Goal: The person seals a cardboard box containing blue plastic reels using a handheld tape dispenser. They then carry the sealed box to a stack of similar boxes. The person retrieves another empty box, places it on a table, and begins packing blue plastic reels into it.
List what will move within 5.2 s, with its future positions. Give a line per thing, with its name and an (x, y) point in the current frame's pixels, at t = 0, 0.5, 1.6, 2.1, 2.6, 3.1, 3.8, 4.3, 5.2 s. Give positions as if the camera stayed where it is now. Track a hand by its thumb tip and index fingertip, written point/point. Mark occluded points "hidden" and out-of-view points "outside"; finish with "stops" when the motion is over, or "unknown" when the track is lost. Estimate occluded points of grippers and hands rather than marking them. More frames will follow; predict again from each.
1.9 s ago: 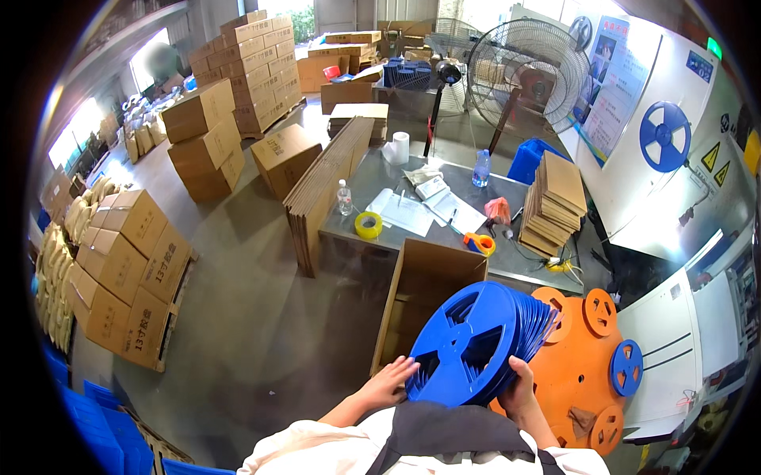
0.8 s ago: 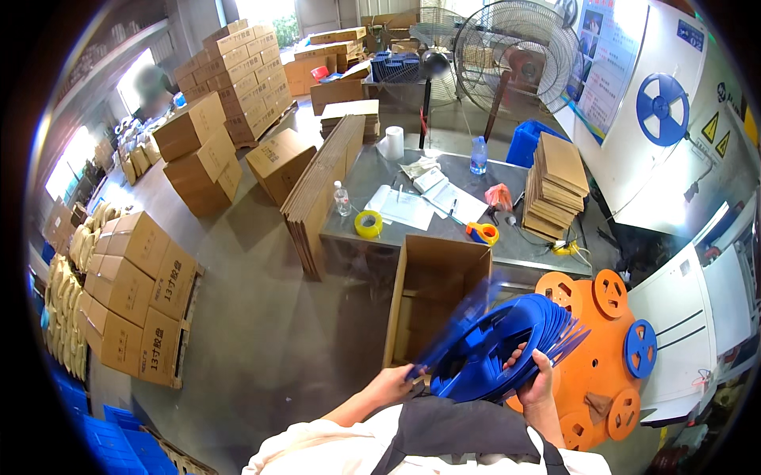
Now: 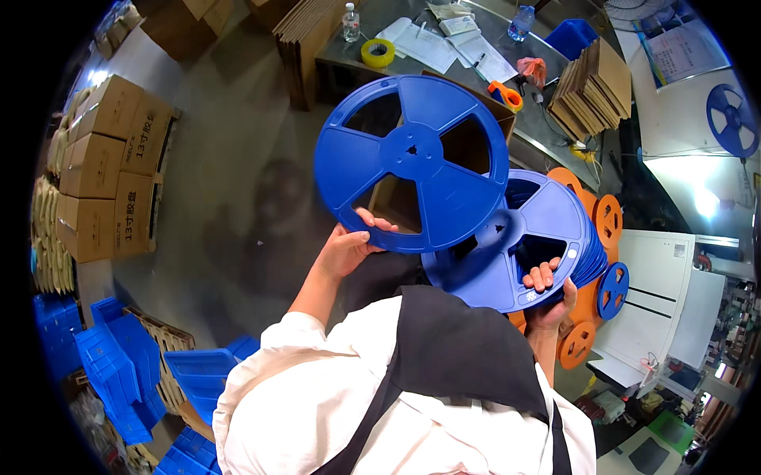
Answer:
stack of blue plastic reels: (514, 241) (511, 237) (522, 257) (512, 249) (515, 244) (508, 248) (513, 233) (525, 241) (516, 260)
small bunch of blue plastic reels: (411, 163) (383, 149) (460, 208) (369, 170) (386, 174) (369, 180) (382, 167) (453, 222) (387, 185)
left hand: (369, 236)/(370, 222) (358, 218)/(361, 202) (406, 258)/(413, 239) (305, 204)/(316, 194) (312, 206)/(327, 197) (340, 186)/(343, 179) (382, 236)/(364, 192) (433, 284)/(460, 250) (307, 207)/(290, 173)
right hand: (569, 279)/(554, 265) (571, 284)/(557, 267) (574, 261)/(552, 243) (565, 275)/(550, 257) (566, 272)/(552, 251) (566, 279)/(552, 259) (596, 275)/(580, 262) (584, 232)/(562, 222) (573, 274)/(558, 257)

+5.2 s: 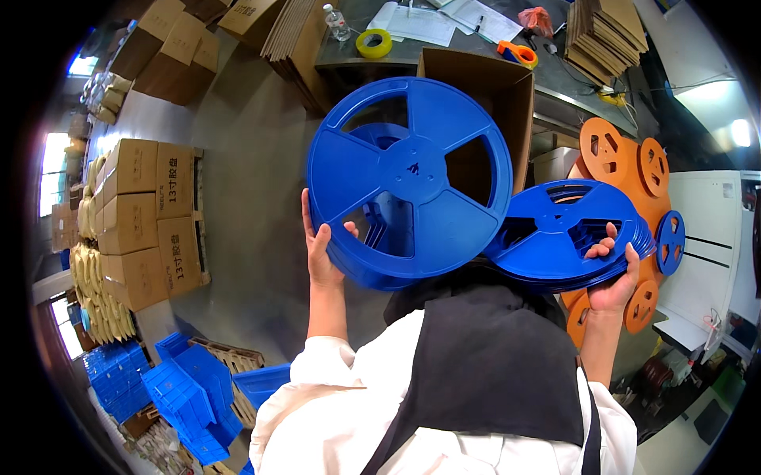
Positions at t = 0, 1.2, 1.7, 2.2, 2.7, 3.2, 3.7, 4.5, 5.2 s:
stack of blue plastic reels: (565, 235) (600, 246) (600, 223) (574, 214) (569, 192) (558, 204) (570, 211) (542, 214) (575, 206)
small bunch of blue plastic reels: (409, 180) (471, 149) hidden hidden hidden hidden hidden hidden hidden
small bunch of blue plastic reels: hidden hidden hidden hidden hidden hidden hidden (390, 189) (348, 180)
left hand: (328, 224)/(306, 192) (481, 151)/(468, 123) (432, 190)/(423, 185) (373, 231)/(368, 227) (394, 188)/(389, 179) (570, 211)/(574, 160) (505, 197)/(493, 180) (365, 200)/(428, 172) (325, 195)/(374, 160)
right hand: (629, 243)/(610, 225) (630, 277)/(619, 258) (631, 263)/(617, 239) (630, 261)/(615, 242) (657, 275)/(640, 270) (647, 259)/(625, 259) (641, 237)/(618, 233) (623, 238)/(591, 228) (660, 292)/(636, 276)

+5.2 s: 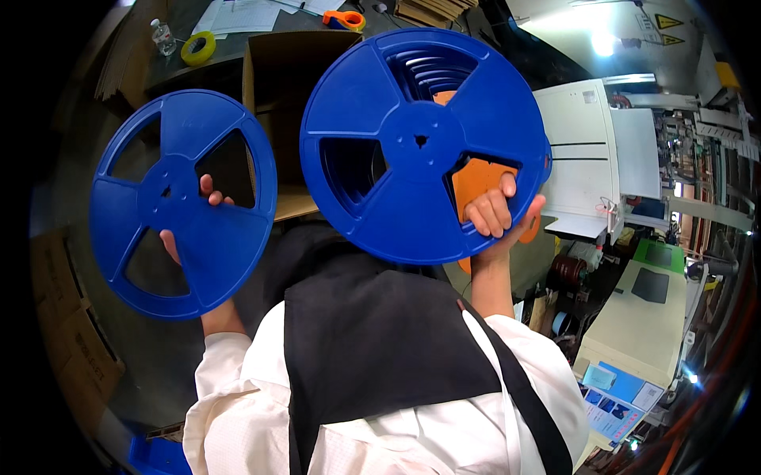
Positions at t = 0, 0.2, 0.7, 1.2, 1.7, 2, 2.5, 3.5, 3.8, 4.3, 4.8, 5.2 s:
stack of blue plastic reels: (423, 146) (420, 152) (383, 150) (401, 151) (400, 137) (404, 123) (395, 111) (431, 175) (442, 169) (444, 153) (415, 132) (392, 128)
small bunch of blue plastic reels: (182, 202) (197, 189) (262, 167) (228, 183) (177, 204) (173, 209) (330, 139) (262, 159) (283, 156) hidden hidden hidden
left hand: (165, 228)/(201, 170) (223, 189)/(244, 171) (300, 179)/(308, 156) (199, 205)/(255, 166) (157, 258)/(188, 197) (174, 221)/(198, 185) (340, 180)/(333, 152) (245, 172)/(278, 154) (293, 161)/(295, 160) (290, 141)/(278, 150) (252, 138)/(238, 129) (373, 166)/(335, 126)
right hand: (544, 200)/(512, 193) (545, 190)/(509, 183) (395, 191)/(383, 167) (433, 159)/(423, 150) (508, 187)/(488, 157) (517, 174)/(500, 150) (364, 201)/(359, 156) (472, 170)/(459, 160) (473, 181)/(463, 173) (510, 189)/(490, 172) (514, 175)/(500, 153) (484, 165)/(436, 141)

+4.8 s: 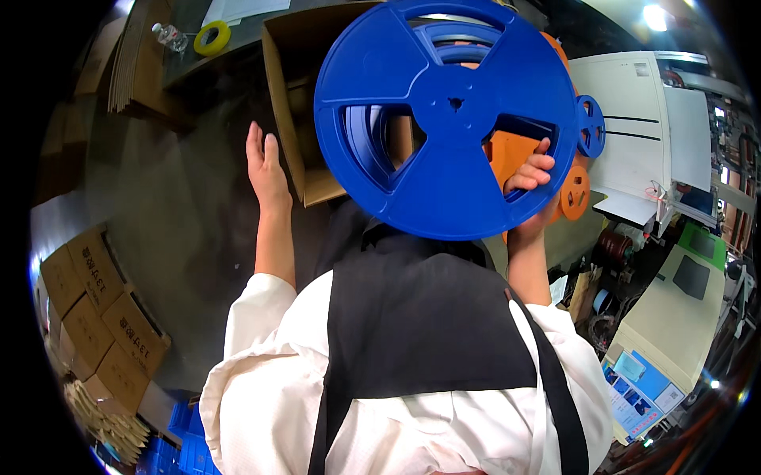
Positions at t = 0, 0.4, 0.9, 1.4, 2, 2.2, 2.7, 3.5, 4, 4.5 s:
stack of blue plastic reels: (447, 116) (379, 145) (437, 170) (480, 134) (489, 126) (493, 125) (370, 187) (492, 117) (476, 111) hidden
small bunch of blue plastic reels: hidden hidden (268, 165) (275, 163) (245, 163) (232, 170) (336, 114) (269, 147) (229, 182) hidden
left hand: (271, 135)/(257, 125) (399, 160)/(357, 116) (253, 193)/(305, 153) (258, 191)/(306, 149) (218, 216)/(265, 159) (214, 219)/(248, 155) (381, 152)/(383, 121) (236, 192)/(290, 148) (226, 204)/(260, 163) (337, 168)/(371, 134)
right hand: (560, 167)/(543, 142) (522, 169)/(467, 133) (506, 141)/(484, 135) (577, 169)/(553, 143) (589, 190)/(574, 158) (591, 190)/(575, 157) (442, 213)/(416, 150) (588, 180)/(569, 153) (591, 170)/(569, 136) (308, 270)/(277, 212)

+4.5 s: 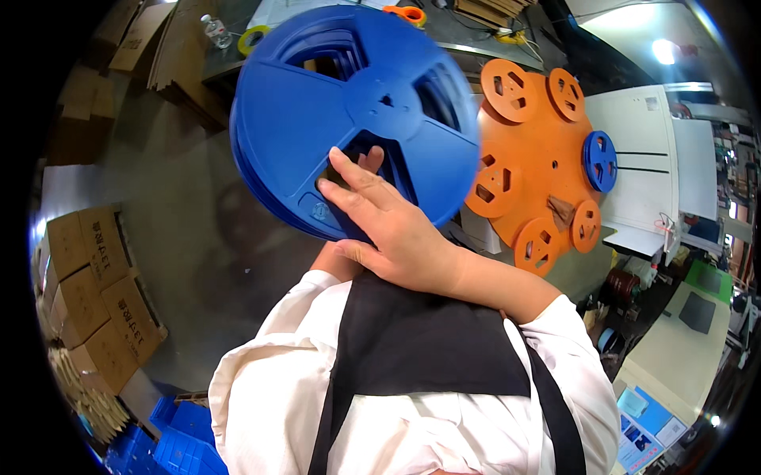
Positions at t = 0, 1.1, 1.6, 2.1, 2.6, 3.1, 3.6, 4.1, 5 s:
stack of blue plastic reels: (357, 121) (336, 153) (344, 144) (339, 139) (334, 135) stops
left hand: (370, 162)/(399, 137) (349, 151)/(358, 147) (340, 137)/(343, 150) (324, 212)/(312, 218) (307, 220)/(302, 221) (312, 221)/(309, 220) (314, 221)/(310, 220) (297, 228)/(292, 227) (325, 167)/(315, 170)
right hand: (338, 251)/(317, 186) (548, 177)/(540, 164) (534, 200)/(526, 191) (487, 172)/(477, 163) (433, 176)/(423, 171) (441, 184)/(430, 179) (473, 223)/(474, 218) (482, 238)/(479, 237) (411, 96)/(422, 82)

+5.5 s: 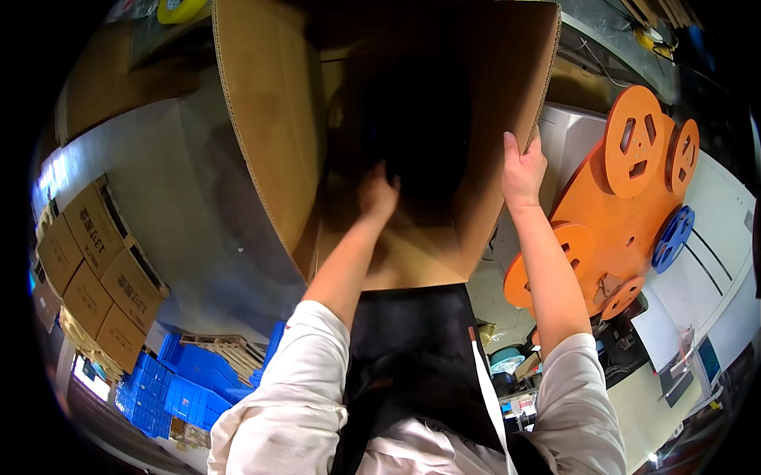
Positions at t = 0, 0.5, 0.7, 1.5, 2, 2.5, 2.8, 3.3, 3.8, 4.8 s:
stack of blue plastic reels: (404, 131) (417, 128) (419, 127) (390, 127) (383, 138) stops
left hand: (391, 174)/(376, 159) (443, 118)/(442, 82) (435, 167)/(445, 141) (425, 175)/(440, 149) (431, 174)/(441, 152) (427, 154)/(429, 130) (454, 172)/(454, 142) (419, 165)/(401, 135) (403, 171)/(379, 131) (409, 166)/(380, 123)

